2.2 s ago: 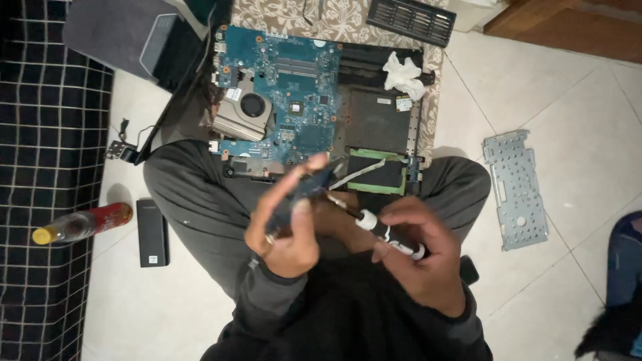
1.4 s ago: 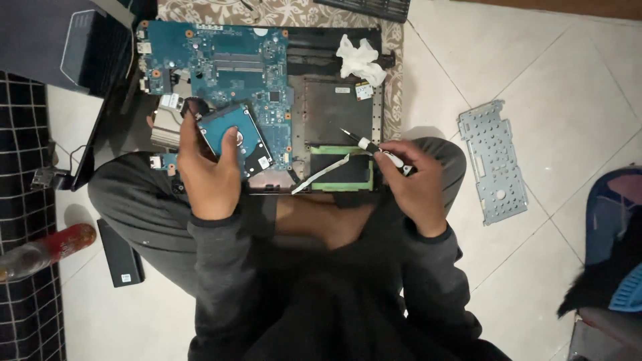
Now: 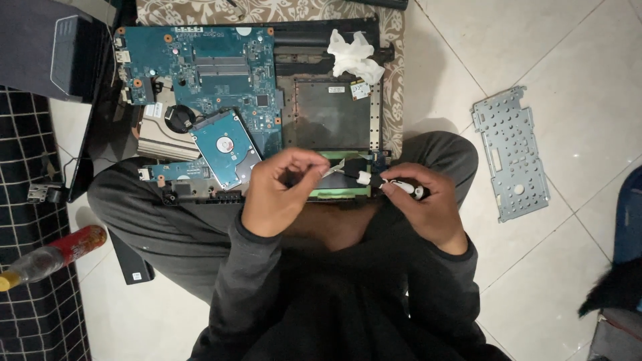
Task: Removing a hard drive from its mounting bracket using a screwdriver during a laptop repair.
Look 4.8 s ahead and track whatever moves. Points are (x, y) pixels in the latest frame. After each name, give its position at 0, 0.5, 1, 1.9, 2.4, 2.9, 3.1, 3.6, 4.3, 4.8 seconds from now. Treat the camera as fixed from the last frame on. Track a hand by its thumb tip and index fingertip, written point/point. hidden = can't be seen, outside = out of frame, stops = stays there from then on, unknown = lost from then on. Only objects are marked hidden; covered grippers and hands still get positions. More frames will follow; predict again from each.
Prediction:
blue laptop hard drive with bracket: (227, 149) (227, 149) (227, 149) (224, 146) (229, 211) (246, 205) (248, 205) (221, 213) (224, 218) (224, 219)
black and white screwdriver: (384, 183) (397, 175) (398, 176) (338, 183) (305, 148) (295, 161) (295, 160) (328, 163) (324, 219) (324, 218)
left hand: (325, 170)/(327, 162) (314, 121)/(315, 112) (312, 127)/(317, 108) (260, 146)/(170, 124) (269, 213)/(177, 188) (272, 225)/(205, 195) (231, 216)/(202, 175) (217, 215)/(222, 186) (228, 217)/(226, 185) (233, 224)/(227, 188)
right hand: (387, 186)/(384, 176) (399, 179)/(399, 171) (400, 180)/(400, 173) (335, 197)/(336, 168) (307, 187)/(300, 161) (289, 196)/(295, 167) (288, 188)/(300, 158) (339, 203)/(323, 190) (332, 242)/(327, 201) (332, 241)/(328, 200)

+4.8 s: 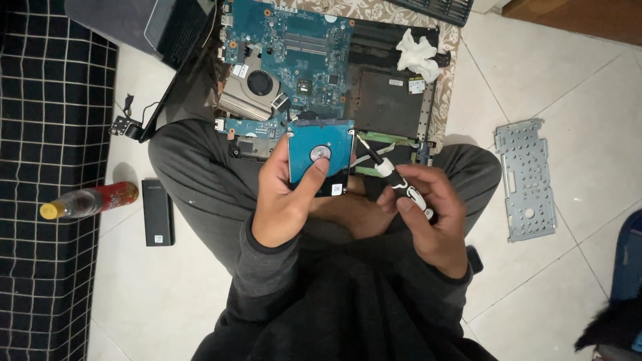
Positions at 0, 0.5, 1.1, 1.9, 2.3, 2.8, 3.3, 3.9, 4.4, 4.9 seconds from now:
blue laptop hard drive with bracket: (321, 157) (319, 182) (314, 183) (313, 187) (310, 192) (306, 197) stops
black and white screwdriver: (395, 180) (399, 199) (388, 211) (389, 211) (386, 212) (381, 210) (379, 208) (384, 210) (390, 207) (392, 206)
left hand: (327, 164)/(327, 132) (331, 176)/(325, 141) (331, 175)/(332, 154) (332, 179)/(334, 156) (334, 181)/(333, 161) (324, 187)/(328, 161) (325, 186)/(330, 160) (332, 186)/(332, 167) stops
right hand: (401, 200)/(399, 167) (400, 213)/(396, 186) (388, 228)/(386, 197) (388, 227)/(386, 196) (390, 227)/(384, 199) (404, 211)/(376, 189) (393, 222)/(359, 200) (413, 212)/(381, 203) (383, 226)/(387, 193) (381, 223)/(390, 196)

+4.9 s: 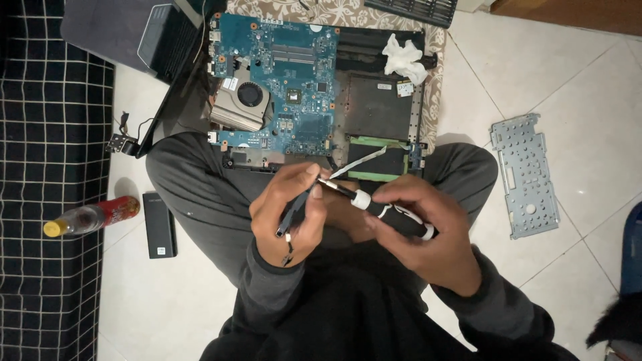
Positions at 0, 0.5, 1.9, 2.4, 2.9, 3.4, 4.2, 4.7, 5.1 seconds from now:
blue laptop hard drive with bracket: (296, 209) (296, 209) (304, 223) (302, 219) (304, 212) (306, 219) (303, 210) (303, 217) (306, 218)
left hand: (318, 191)/(316, 174) (317, 194)/(312, 169) (328, 204)/(319, 183) (326, 199)/(317, 177) (326, 193)/(318, 175) (326, 199)/(328, 182) (324, 193)/(316, 171) (326, 196)/(319, 176) (333, 201)/(322, 180)
right hand: (372, 227)/(379, 201) (373, 229)/(376, 204) (389, 220)/(371, 221) (390, 214)/(374, 221) (392, 206)/(376, 213) (394, 203)/(373, 214) (374, 228)/(384, 209) (377, 225)/(380, 214) (391, 215)/(378, 216)

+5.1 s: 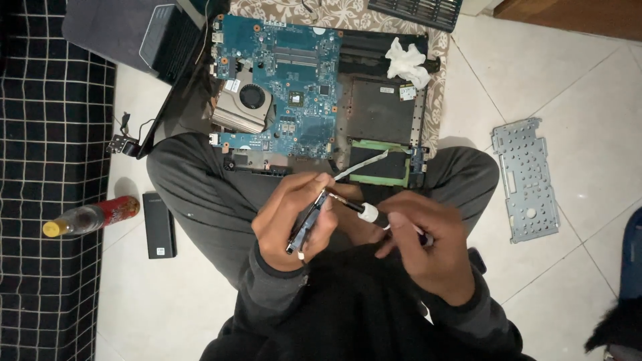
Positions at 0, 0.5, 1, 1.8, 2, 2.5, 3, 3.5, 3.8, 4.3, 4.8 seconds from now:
blue laptop hard drive with bracket: (307, 221) (309, 217) (309, 213) (309, 219) (309, 220) (309, 220) (310, 223) (299, 217) (298, 224) (313, 217) (319, 226)
black and white screwdriver: (383, 220) (385, 219) (387, 217) (386, 219) (388, 218) (389, 221) (391, 222) (372, 221) (362, 228) (373, 224) (386, 227)
left hand: (334, 204)/(323, 182) (332, 201)/(324, 180) (332, 196)/(323, 177) (334, 202)/(327, 182) (335, 204)/(326, 182) (334, 204)/(325, 183) (334, 206)/(333, 185) (321, 200)/(316, 178) (323, 208)/(315, 188) (331, 200)/(329, 181) (338, 208)/(339, 189)
right hand: (392, 218)/(379, 219) (393, 228)/(379, 215) (375, 229)/(385, 210) (394, 215)/(381, 222) (388, 226)/(384, 219) (370, 242)/(385, 206) (379, 232)/(391, 211) (409, 222)/(370, 214) (379, 229)/(353, 234) (381, 239)/(363, 214) (398, 226)/(379, 215)

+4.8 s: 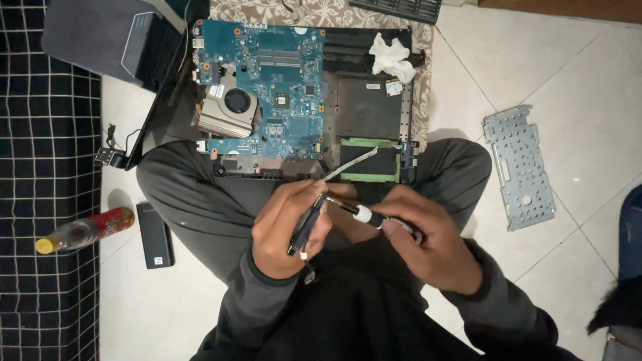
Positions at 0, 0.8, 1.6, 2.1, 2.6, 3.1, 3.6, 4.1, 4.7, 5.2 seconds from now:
blue laptop hard drive with bracket: (307, 224) (304, 216) (300, 216) (301, 219) (300, 218) (301, 218) (299, 216) stops
black and white screwdriver: (376, 220) (371, 221) (368, 216) (373, 213) (373, 215) (374, 213) (372, 210) (374, 208) (369, 212) (366, 209)
left hand: (325, 204)/(326, 184) (322, 204)/(316, 184) (317, 194)/(319, 179) (318, 197)/(321, 182) (318, 198)/(321, 183) (317, 198)/(317, 184) (313, 194)/(314, 182) stops
right hand: (388, 218)/(369, 209) (384, 233)/(361, 203) (346, 234)/(355, 187) (367, 226)/(365, 201) (386, 216)/(370, 207) (393, 202)/(370, 212) (360, 226)/(372, 191) (367, 213)/(376, 195) (366, 224)/(371, 205) (376, 207)/(361, 207)

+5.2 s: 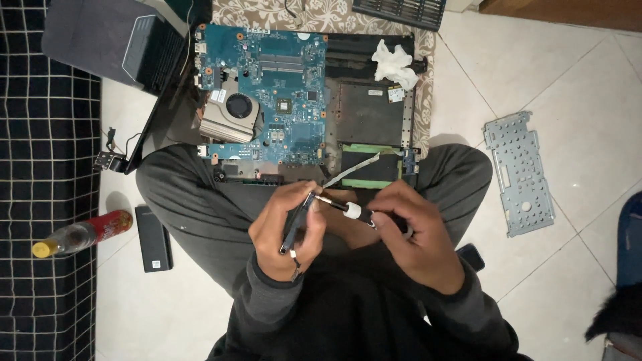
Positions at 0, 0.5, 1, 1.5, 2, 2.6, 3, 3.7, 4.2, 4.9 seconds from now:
blue laptop hard drive with bracket: (297, 222) (293, 222) (293, 220) (294, 217) (292, 217) (297, 218) (295, 218) (324, 188) (320, 188) (342, 212)
black and white screwdriver: (367, 216) (366, 214) (366, 218) (364, 215) (365, 215) (365, 216) (369, 215) (396, 201) stops
left hand: (314, 200)/(312, 190) (311, 200)/(311, 188) (311, 198)/(310, 188) (312, 195)/(313, 186) (310, 194)/(310, 183) (316, 198)/(317, 186) (314, 197)/(317, 186) (344, 177)/(343, 156) (351, 185)/(343, 166) (372, 206)/(374, 197)
right hand: (377, 213)/(362, 213) (358, 221)/(354, 202) (356, 238)/(371, 207) (355, 227)/(355, 193) (360, 228)/(363, 206) (360, 225)/(360, 202) (365, 230)/(367, 205) (393, 209)/(393, 191) (387, 210)/(386, 193) (375, 208)/(372, 201)

